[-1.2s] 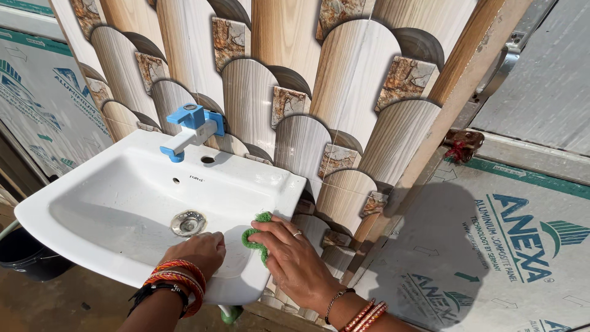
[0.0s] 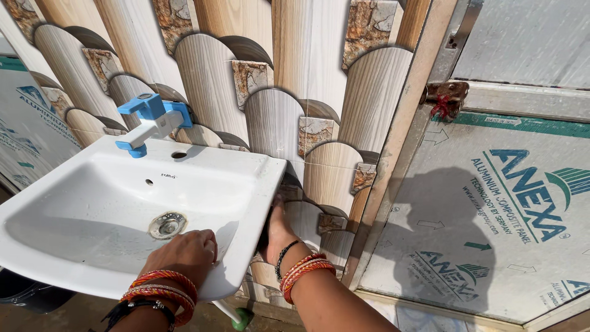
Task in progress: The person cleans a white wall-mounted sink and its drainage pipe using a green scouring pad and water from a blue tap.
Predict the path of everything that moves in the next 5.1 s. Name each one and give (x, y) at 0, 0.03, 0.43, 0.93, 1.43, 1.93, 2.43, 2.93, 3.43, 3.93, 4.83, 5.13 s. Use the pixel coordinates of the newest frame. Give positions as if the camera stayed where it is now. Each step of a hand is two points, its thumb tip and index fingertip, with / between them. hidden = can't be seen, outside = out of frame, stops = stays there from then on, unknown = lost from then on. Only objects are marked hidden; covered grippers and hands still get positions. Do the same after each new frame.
green scouring pad: hidden hidden (268, 192) (266, 219) (227, 242) (225, 274) (244, 263) (212, 283) (194, 260) (112, 243) (107, 244) (72, 229)
left hand: (208, 237)/(210, 255) (207, 235)/(209, 255) (207, 232)/(210, 244) (201, 246)/(202, 246) (191, 251)/(191, 249) (204, 249)/(214, 246) (205, 240)/(209, 237) (184, 239)/(192, 238) (144, 249)/(156, 243) (63, 223)/(72, 218) (70, 231)/(85, 224) (27, 206)/(52, 194)
right hand: (278, 190)/(250, 201) (275, 198)/(247, 207) (272, 188)/(268, 190) (253, 227)/(276, 215) (216, 266)/(219, 245) (263, 235)/(237, 239) (255, 225)/(239, 222) (238, 246)/(220, 241) (167, 287)/(177, 269) (80, 275)/(73, 241) (66, 261)/(68, 240) (19, 223)/(32, 216)

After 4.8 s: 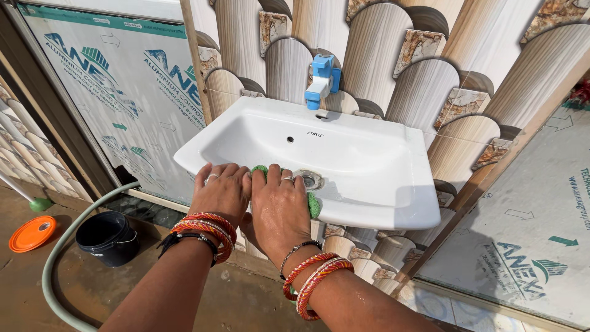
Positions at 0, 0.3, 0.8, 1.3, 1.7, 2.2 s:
green scouring pad: (293, 189) (248, 177) (347, 204) (297, 193) (326, 188) (401, 192)
left hand: (248, 178)/(248, 175) (205, 154)/(213, 148) (306, 200)/(300, 197) (244, 182)/(244, 176) (280, 195)/(275, 185) (350, 201)/(342, 204)
right hand: (258, 201)/(263, 182) (210, 166)/(218, 161) (315, 228)/(319, 204) (246, 189)/(258, 184) (293, 218)/(306, 192) (373, 196)/(377, 192)

